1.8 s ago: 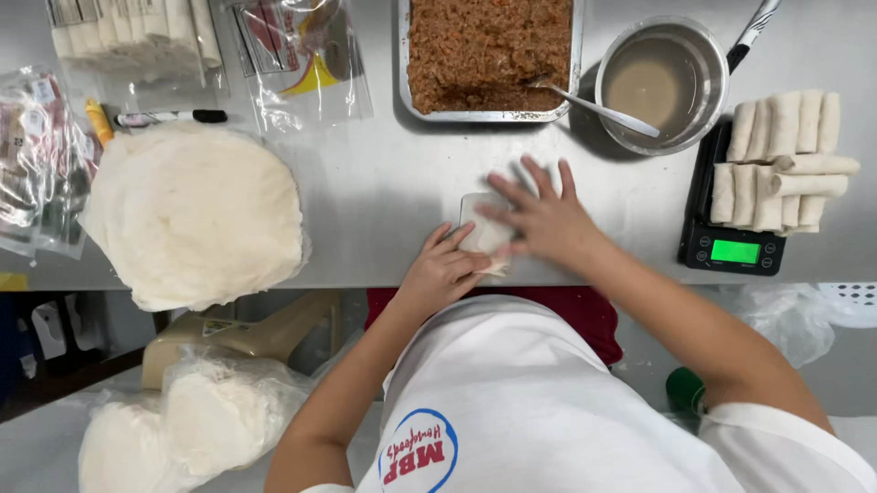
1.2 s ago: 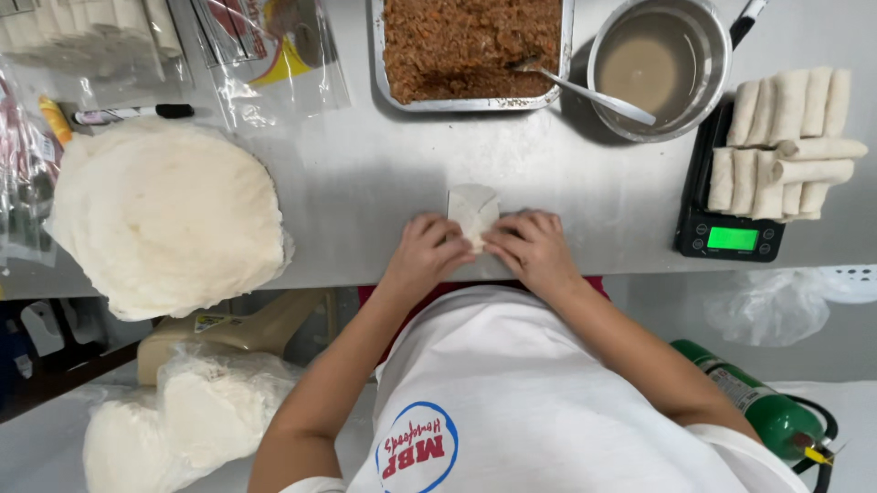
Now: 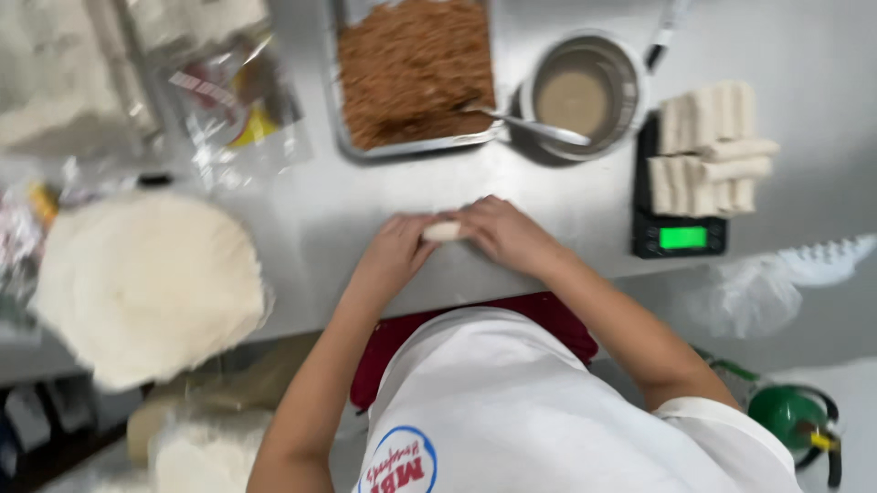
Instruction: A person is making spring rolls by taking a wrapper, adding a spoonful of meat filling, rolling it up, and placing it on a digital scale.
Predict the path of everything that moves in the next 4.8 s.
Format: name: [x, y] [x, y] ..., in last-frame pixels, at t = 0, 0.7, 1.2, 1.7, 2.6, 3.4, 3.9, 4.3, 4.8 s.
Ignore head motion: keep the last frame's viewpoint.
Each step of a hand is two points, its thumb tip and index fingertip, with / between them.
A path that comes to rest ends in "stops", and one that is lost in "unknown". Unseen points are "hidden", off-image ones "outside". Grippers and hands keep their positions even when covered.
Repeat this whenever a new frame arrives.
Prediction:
white spring roll: [444, 231] [701, 152] [719, 157] [740, 163] stops
small stack of round wrappers: [153, 285] [153, 285] [153, 285] [145, 275] [379, 252] [417, 230] [182, 299] [159, 287] [159, 287]
thin wrapper made into a spring roll: hidden hidden hidden hidden hidden hidden [110, 457] [397, 233] [401, 226]
left hand: [444, 243]/[445, 221] [441, 280]/[442, 270] [254, 307]/[232, 294] [234, 287]/[231, 295] [373, 240]/[367, 230] [81, 320]/[79, 325] [79, 468]/[69, 436] [336, 269]/[330, 249] [459, 248]/[443, 236]
right hand: [458, 233]/[448, 215] [733, 173]/[714, 142] [555, 231]/[551, 187] [524, 210]/[512, 183] [408, 248]/[406, 214] [464, 219]/[480, 218] [268, 273]/[247, 220] [482, 218]/[441, 235] [469, 254]/[465, 226]

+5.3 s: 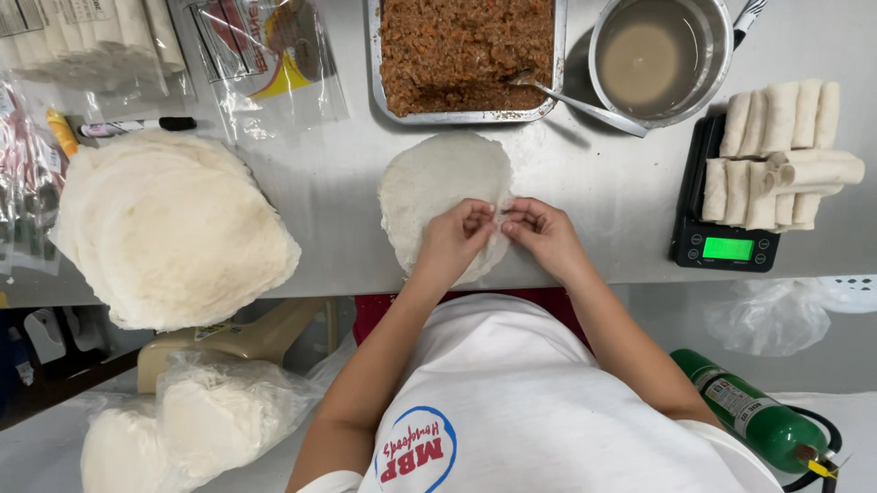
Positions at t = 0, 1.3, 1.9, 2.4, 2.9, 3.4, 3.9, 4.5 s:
metal fork: [578, 105] [578, 105] [578, 105] [578, 105] [578, 105] [578, 105] [578, 105] [542, 87]
thin wrapper made into a spring roll: [445, 205] [448, 209] [468, 217] [477, 225] [494, 235] [538, 219] [548, 224] [450, 200]
thin wrapper made into a spring roll: hidden hidden hidden hidden hidden [452, 219] [239, 204] [279, 206]
left hand: [496, 228]/[488, 211] [500, 216]/[496, 204] [519, 235]/[515, 234] [496, 219]/[497, 214] [481, 221]/[482, 211] [409, 188]/[410, 195] [198, 192]/[166, 173] [400, 233]/[399, 216]
right hand: [505, 228]/[504, 209] [511, 235]/[511, 230] [525, 223]/[528, 199] [531, 214]/[532, 202] [545, 221]/[533, 202] [587, 188]/[580, 188] [554, 192]/[543, 163] [571, 117]/[535, 99]

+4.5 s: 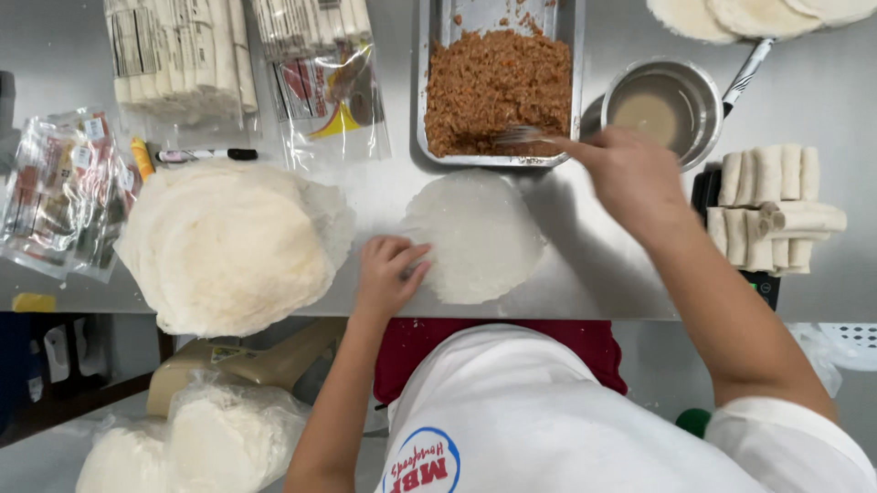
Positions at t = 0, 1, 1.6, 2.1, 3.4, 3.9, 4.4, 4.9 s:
metal fork: [562, 141] [509, 271] [588, 162] stops
thin wrapper made into a spring roll: [474, 237] [470, 233] [464, 233] [455, 242] [472, 235] [484, 261] stops
left hand: [428, 264]/[427, 249] [466, 292]/[459, 289] [462, 252]/[457, 246] [431, 264]/[428, 258] [478, 277]/[479, 257] [475, 285]/[488, 276] [484, 302]/[488, 291] [480, 284]/[474, 278]
right hand: [587, 166]/[556, 150] [541, 285]/[514, 269] [479, 251]/[471, 236] [473, 262]/[468, 253] [626, 208]/[606, 167] [684, 226]/[642, 191] [494, 293]/[477, 241] [492, 286]/[490, 275]

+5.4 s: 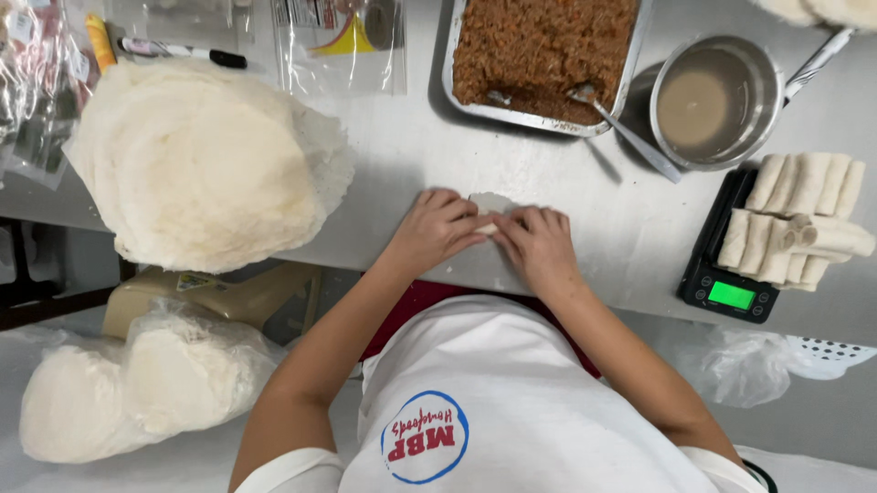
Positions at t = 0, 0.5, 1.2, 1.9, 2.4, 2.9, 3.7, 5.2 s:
metal fork: [628, 134] [628, 134] [628, 134] [628, 134] [619, 122] [614, 112] [600, 123] [600, 183]
thin wrapper made into a spring roll: [488, 219] [494, 200] [857, 237] [843, 202] stops
thin wrapper made into a spring roll: [321, 160] [321, 160] [327, 152] [324, 173] [305, 139] [519, 230] [494, 223] [470, 202]
left hand: [488, 228]/[479, 219] [489, 208]/[491, 196] [318, 176]/[307, 157] [281, 159]/[292, 155] [346, 162]/[344, 162] [482, 202]/[467, 182] [468, 198]/[445, 178] [449, 195]/[454, 179]
right hand: [500, 232]/[497, 217] [513, 216]/[499, 193] [855, 283]/[860, 251] outside/[865, 166] [631, 149]/[633, 128] [637, 139]/[621, 126] [621, 142]/[605, 126] [619, 206]/[601, 185]

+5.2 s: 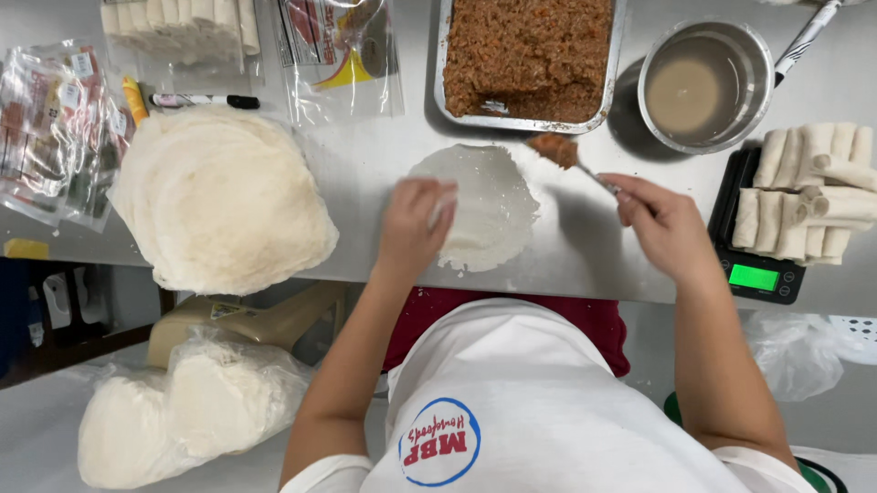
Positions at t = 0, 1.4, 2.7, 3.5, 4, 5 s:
metal fork: [599, 178] [607, 131] stops
thin wrapper made into a spring roll: [473, 207] [483, 201] [499, 200] [484, 200] [513, 247] [509, 233]
left hand: [455, 204]/[458, 188] [463, 203]/[466, 185] [480, 233]/[502, 229] [472, 229]/[486, 220] [512, 285]/[516, 267] [496, 246]/[488, 236]
right hand: [621, 198]/[601, 180] [471, 226]/[463, 213] [537, 237]/[537, 231] [725, 172]/[692, 125] [529, 284]/[508, 223] [508, 249]/[506, 238]

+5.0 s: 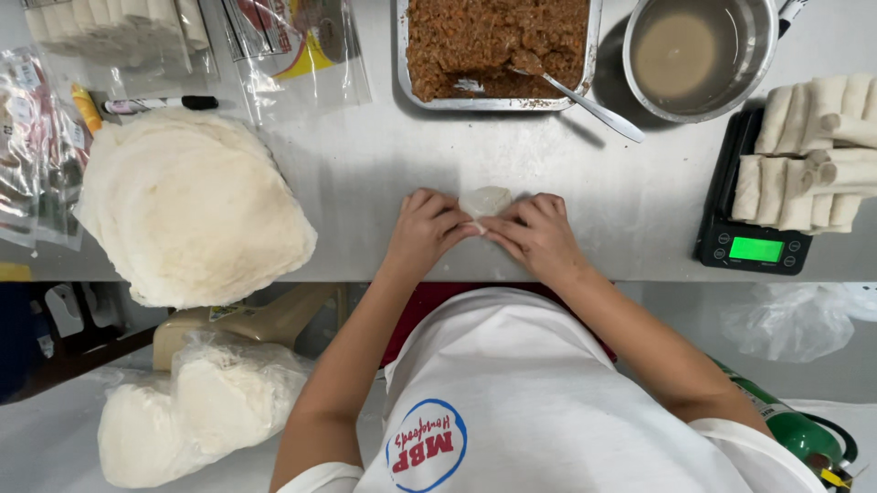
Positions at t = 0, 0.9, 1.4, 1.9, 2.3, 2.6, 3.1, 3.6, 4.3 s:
small stack of round wrappers: [203, 214] [203, 214] [203, 214] [203, 214] [203, 214] [185, 215] [467, 199] stops
thin wrapper made into a spring roll: [485, 214] [497, 206] [803, 232] hidden hidden hidden [849, 204] stops
left hand: [474, 227]/[466, 218] [484, 218]/[492, 195] [560, 249]/[568, 240] [455, 254]/[457, 246] [307, 238]/[291, 230] [285, 239]/[279, 238] [489, 226]/[495, 216] [493, 230]/[493, 228] [511, 240]/[502, 207]
right hand: [487, 230]/[485, 218] [511, 206]/[501, 191] [773, 248]/[785, 225] unknown

